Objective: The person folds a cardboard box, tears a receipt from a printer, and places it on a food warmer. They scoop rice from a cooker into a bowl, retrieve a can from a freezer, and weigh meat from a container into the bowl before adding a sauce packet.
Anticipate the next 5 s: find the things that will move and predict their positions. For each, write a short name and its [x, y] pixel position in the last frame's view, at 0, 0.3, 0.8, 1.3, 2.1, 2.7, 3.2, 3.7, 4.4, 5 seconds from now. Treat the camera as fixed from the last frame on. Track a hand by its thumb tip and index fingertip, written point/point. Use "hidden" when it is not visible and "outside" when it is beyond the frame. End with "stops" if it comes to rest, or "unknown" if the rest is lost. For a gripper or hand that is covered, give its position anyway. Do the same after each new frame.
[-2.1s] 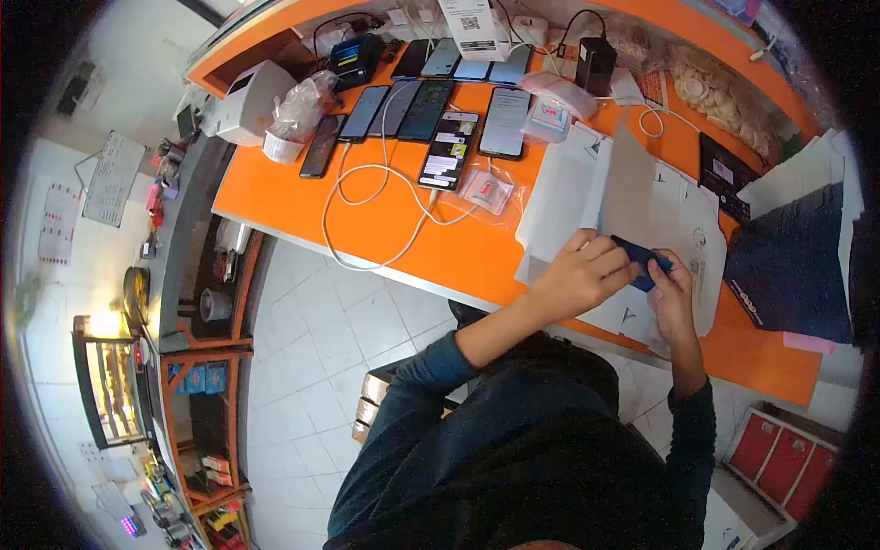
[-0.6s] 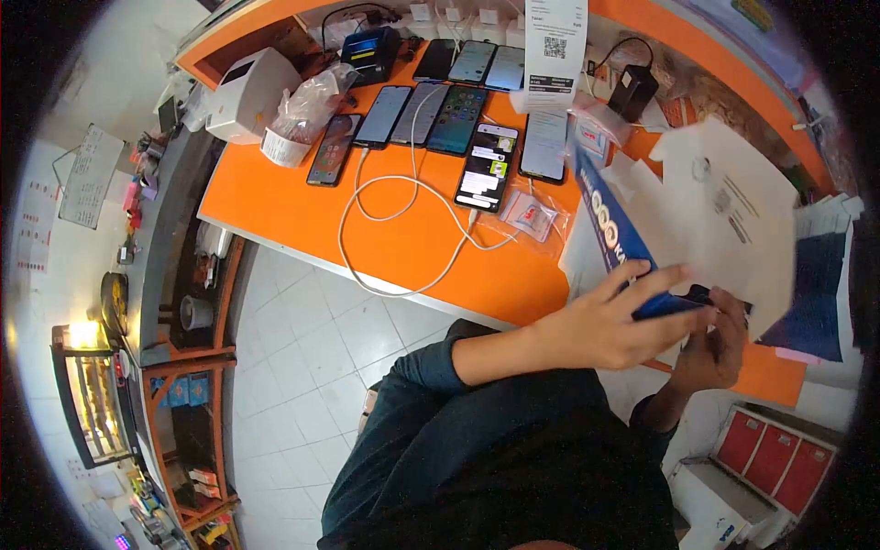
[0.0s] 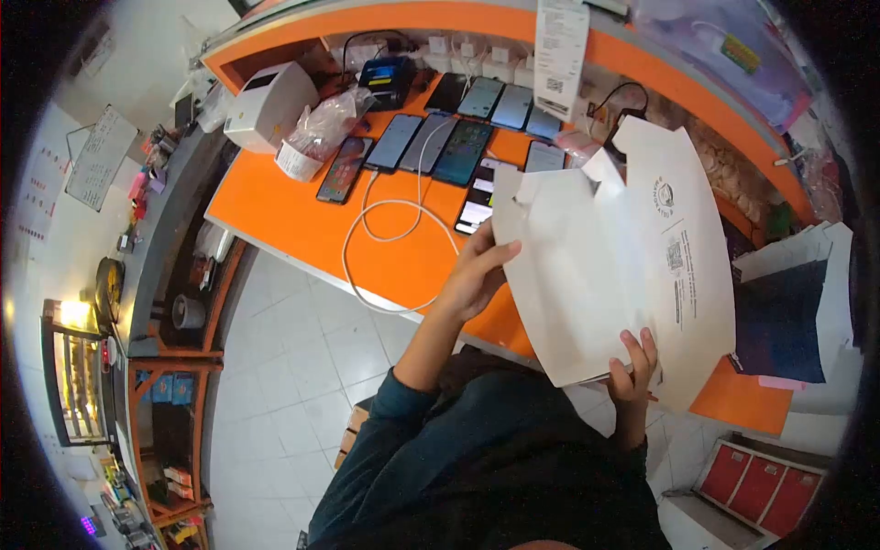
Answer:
blue and white cardboard food box: [612, 275] [651, 257] [739, 358] [728, 314] [729, 306] [669, 299] [617, 257] [629, 287] [563, 257] [753, 317]
left hand: [519, 246]/[517, 211] [601, 304]/[577, 251] [671, 420]/[703, 331] [660, 345]/[690, 329] [665, 367]/[677, 330] [630, 358]/[633, 339] [476, 294]/[482, 286] [384, 150]/[382, 137] [491, 225]/[502, 210] [666, 354]/[717, 264]
right hand: [611, 356]/[617, 364] [629, 344]/[656, 317] [724, 342]/[713, 312] [731, 349]/[722, 320] [675, 396]/[684, 376] [649, 363]/[662, 361] [589, 340]/[596, 327] [588, 336]/[597, 319] [574, 309]/[621, 297] [724, 428]/[768, 395]

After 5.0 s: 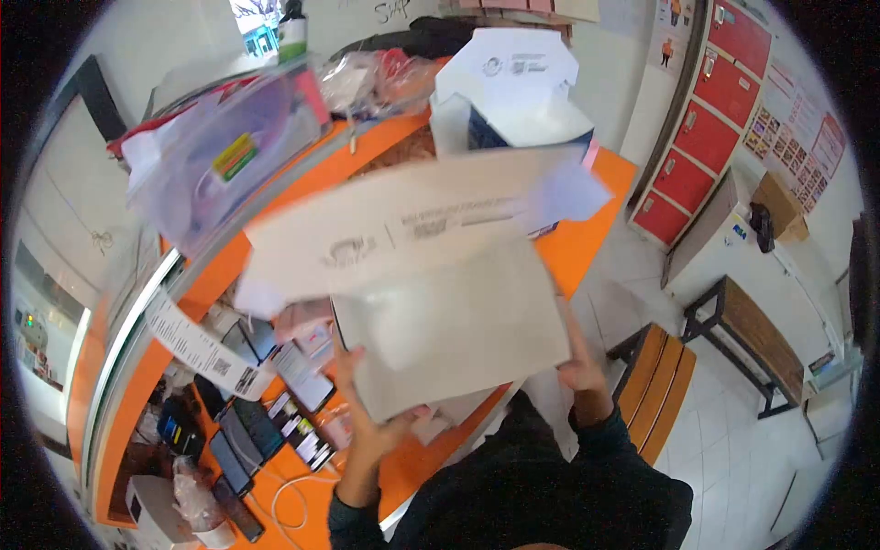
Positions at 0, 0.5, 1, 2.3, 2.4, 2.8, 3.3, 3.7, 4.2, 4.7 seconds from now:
blue and white cardboard food box: [440, 296] [558, 82] [552, 86] [543, 73] [544, 67] [538, 74] [555, 60] [564, 65] [544, 77] [533, 79]
left hand: [439, 404]/[362, 343] [548, 138]/[484, 97] [529, 143]/[483, 116] [528, 154]/[508, 131] [527, 152]/[509, 128] [516, 154]/[505, 138] [597, 108]/[602, 86] [582, 122]/[586, 90] [507, 100]/[492, 107] [499, 111]/[494, 121]
right hand: [543, 360]/[547, 269] [586, 111]/[580, 106] [574, 111]/[572, 97] [540, 122]/[528, 114] [540, 120]/[530, 113] [529, 150]/[515, 137] [571, 132]/[582, 110] [580, 128]/[586, 100] [579, 87]/[561, 85] [577, 86]/[557, 97]

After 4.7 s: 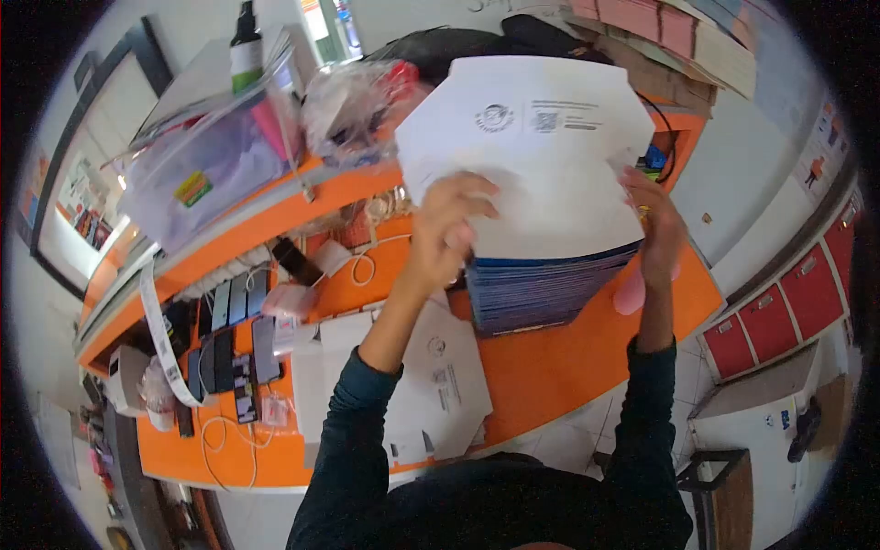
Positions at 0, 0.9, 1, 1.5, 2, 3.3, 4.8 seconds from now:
blue and white cardboard food box: [539, 186] [561, 164] stops
blue and white cardboard food box: [406, 392] [330, 403] [315, 407] [303, 415] [299, 409] [249, 397] [333, 385]
left hand: [479, 215]/[482, 220] [287, 448]/[294, 438] [287, 449]/[287, 439] [297, 459]/[290, 446] [298, 485]/[282, 459] [253, 448]/[236, 427] [297, 480]/[257, 417]
right hand: [658, 206]/[623, 206] [369, 448]/[365, 431] [353, 427]/[360, 421] [319, 448]/[333, 444] [305, 469]/[325, 439] [355, 470]/[377, 436] [359, 472]/[330, 475]

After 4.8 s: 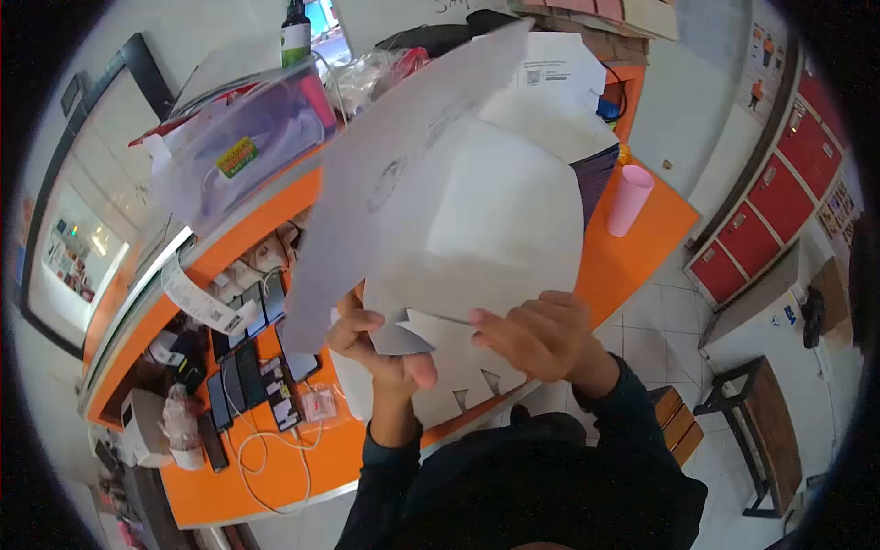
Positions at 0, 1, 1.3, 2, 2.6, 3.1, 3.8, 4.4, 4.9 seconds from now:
blue and white cardboard food box: [461, 227] [558, 93] [556, 95] [550, 93] [542, 103] [542, 113] [540, 109] [516, 112] [516, 112]
left hand: [441, 337]/[374, 300] [494, 107]/[499, 94] [524, 132]/[494, 102] [560, 158]/[528, 116] [612, 144]/[612, 120] [533, 185]/[529, 166] [491, 114]/[494, 126] [451, 301]/[428, 259] [249, 521]/[242, 516]
right hand: [485, 331]/[478, 310] [633, 106]/[633, 90] [627, 107]/[616, 105] [548, 161]/[535, 128] [613, 156]/[631, 131] [597, 167]/[611, 139] [606, 101]/[589, 110] [558, 198]/[557, 165] [245, 449]/[242, 446]

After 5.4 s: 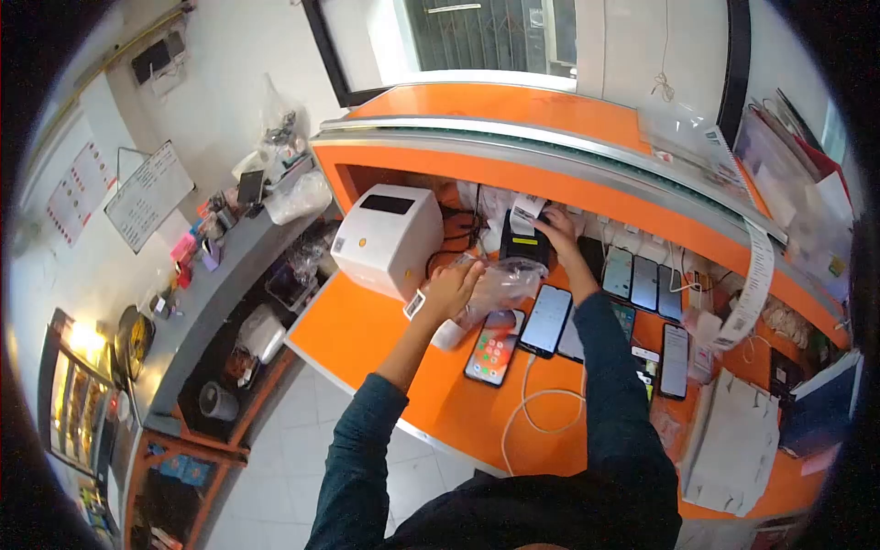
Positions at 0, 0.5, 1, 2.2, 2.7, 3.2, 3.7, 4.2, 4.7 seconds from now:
printed order receipt: [527, 210] [578, 317] [557, 130] [585, 239] [536, 213] [312, 239] [151, 372] [128, 449] [118, 464]
small printed receipt slip: hidden hidden [500, 60] [490, 123] [498, 139] [316, 177] hidden hidden hidden
left hand: [481, 272]/[481, 266] [508, 268]/[508, 233] [516, 58]/[513, 41] [512, 163]/[502, 127] [509, 165]/[502, 139] [227, 213]/[270, 213] [116, 387]/[117, 362] [116, 441]/[114, 436] [114, 465]/[112, 461]
right hand: [531, 222]/[536, 207] [586, 339]/[587, 331] [536, 223]/[569, 190] [594, 224]/[601, 202] [551, 198]/[558, 162] [270, 233]/[281, 196] [152, 390]/[147, 353] [127, 439]/[119, 435] [114, 462]/[109, 458]

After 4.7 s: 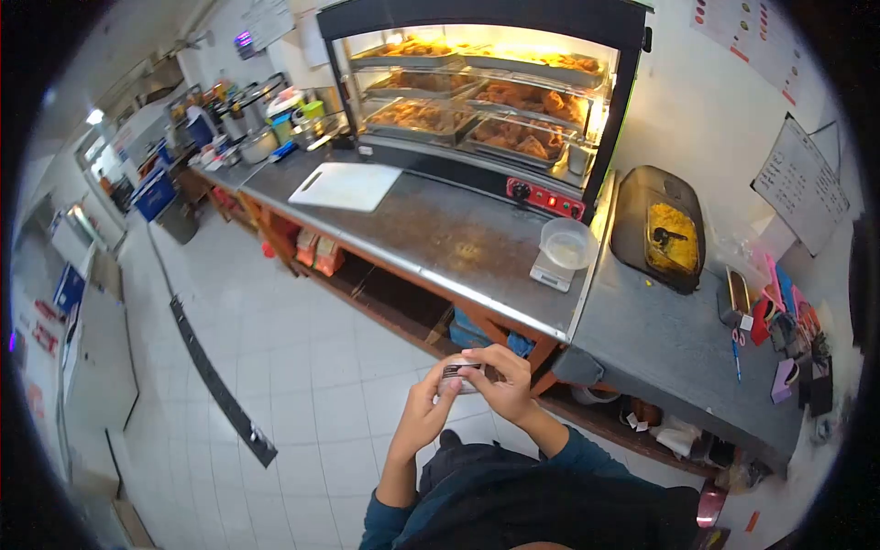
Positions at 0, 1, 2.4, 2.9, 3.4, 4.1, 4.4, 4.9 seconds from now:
printed order receipt: [461, 374] outside outside hidden hidden hidden hidden hidden
left hand: [458, 382]/[460, 353] outside [327, 105]/[333, 99] [258, 240]/[262, 241] [212, 299]/[213, 301] [195, 183]/[196, 182] [203, 159]/[204, 158] [219, 143]/[221, 138]
right hand: [465, 375]/[468, 356] [476, 202]/[479, 195] [357, 195]/[357, 194] [258, 234]/[259, 232] [207, 198]/[208, 197] [201, 188]/[203, 189] [200, 174]/[202, 175] [200, 159]/[203, 160]

